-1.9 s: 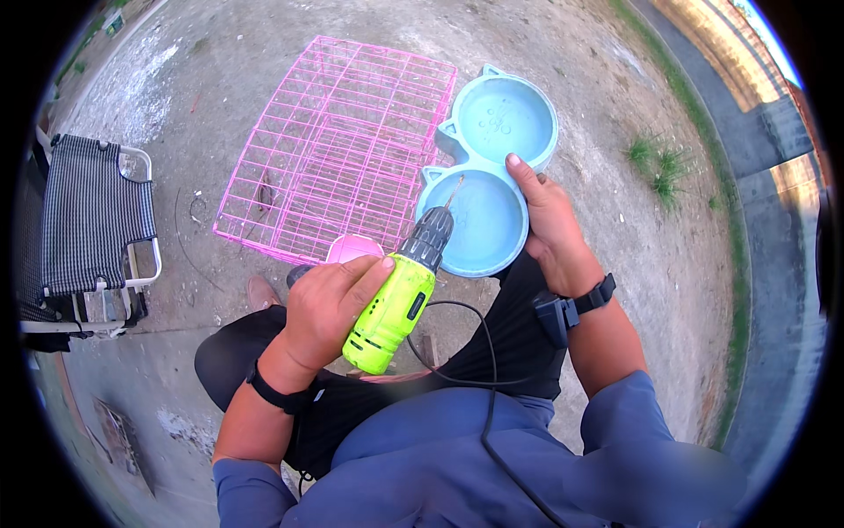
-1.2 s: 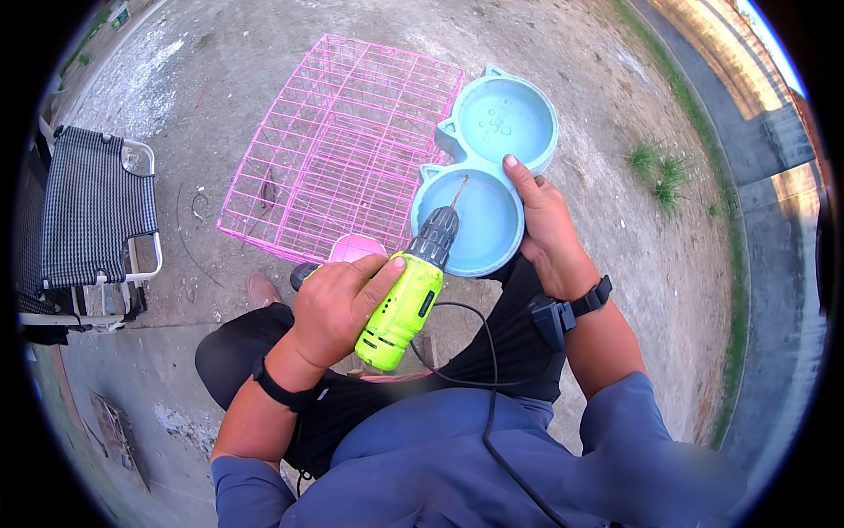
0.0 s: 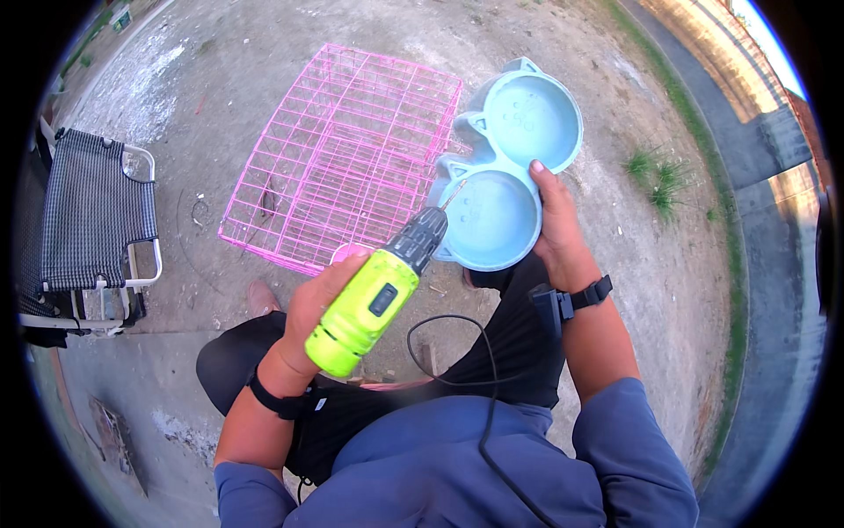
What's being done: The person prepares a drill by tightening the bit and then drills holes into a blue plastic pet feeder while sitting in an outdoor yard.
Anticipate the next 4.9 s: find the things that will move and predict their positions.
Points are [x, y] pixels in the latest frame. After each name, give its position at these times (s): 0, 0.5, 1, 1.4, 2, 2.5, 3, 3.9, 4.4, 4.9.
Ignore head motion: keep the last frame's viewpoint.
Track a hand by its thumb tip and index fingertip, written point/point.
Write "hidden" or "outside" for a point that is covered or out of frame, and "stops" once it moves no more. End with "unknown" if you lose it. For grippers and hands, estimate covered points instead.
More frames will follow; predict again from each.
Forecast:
lime green cordless drill: [371, 298] [332, 259] [330, 256] [328, 251] [378, 260] [380, 269] [380, 276] [373, 275] stops
blue double-bowl pet feeder: [506, 166] [508, 178] [509, 179] [510, 167] [513, 151] [504, 152] [499, 157] [489, 155] [479, 155] [476, 155]
left hand: [377, 307]/[368, 253] [360, 300]/[362, 254] [356, 295]/[358, 250] [358, 290]/[360, 244] [404, 284]/[411, 250] [404, 292]/[411, 256] [409, 299]/[415, 258] [400, 299]/[408, 260] [394, 299]/[401, 265] [392, 300]/[397, 265]
right hand: [539, 157]/[506, 151] [538, 173]/[511, 163] [542, 172]/[516, 161] [546, 160]/[514, 149] [544, 165]/[535, 145] [540, 176]/[524, 150] [533, 176]/[516, 148] [522, 179]/[502, 149] [507, 182]/[490, 151] [505, 182]/[487, 152]

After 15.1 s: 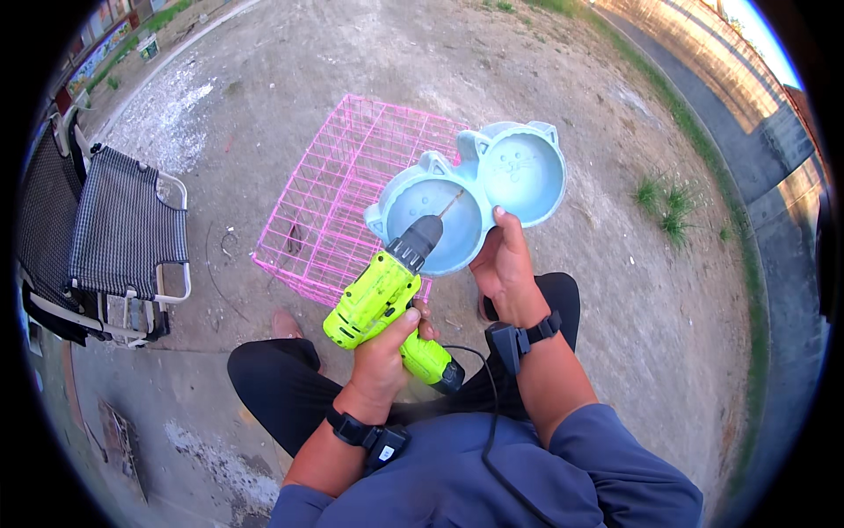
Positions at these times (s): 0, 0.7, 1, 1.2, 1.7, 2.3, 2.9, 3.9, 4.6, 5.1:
lime green cordless drill: [381, 297] [407, 292] [408, 280] [423, 273] [449, 251] [456, 246] [459, 243] [437, 262] [457, 254] [451, 242]
blue double-bowl pet feeder: [473, 194] [519, 197] [544, 211] [572, 232] [646, 295] [675, 315] hidden [654, 317] [604, 325] [584, 413]
left hand: [414, 314]/[415, 294] [435, 317]/[432, 281] [432, 306]/[434, 273] [438, 302]/[448, 271] [450, 287]/[477, 259] [457, 279]/[481, 256] [461, 277]/[489, 246] [448, 298]/[466, 263] [471, 275]/[477, 258] [458, 260]/[467, 252]
right hand: [498, 206]/[476, 191] [542, 215]/[512, 193] [564, 233]/[543, 209] [586, 255]/[569, 230] [655, 323]/[641, 292] [682, 348]/[671, 311] unknown

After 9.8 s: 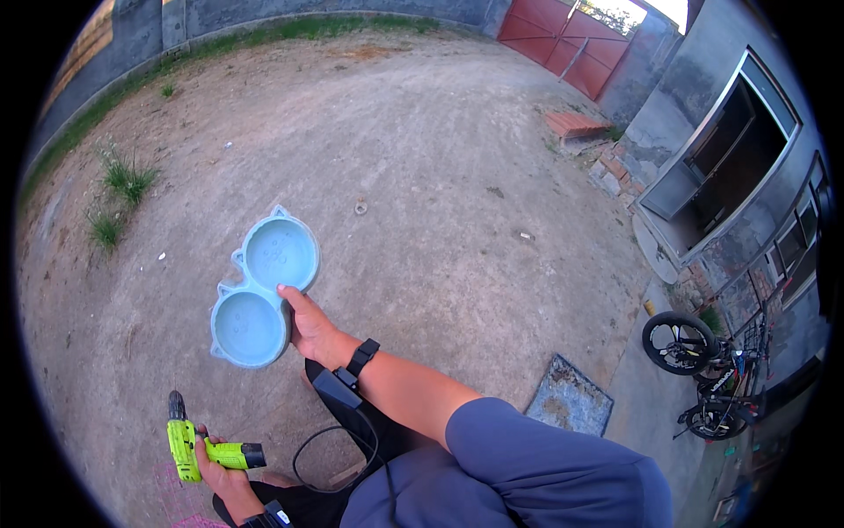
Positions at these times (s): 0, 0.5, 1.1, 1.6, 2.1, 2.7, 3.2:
blue double-bowl pet feeder: [264, 289] [262, 290] [262, 291] hidden hidden [257, 301] [262, 320]
left hand: [197, 438]/[192, 429] [197, 438]/[192, 430] [197, 438]/[192, 428] [197, 439]/[193, 429] [198, 440]/[193, 430] [202, 446]/[199, 438] [218, 445]/[220, 440]

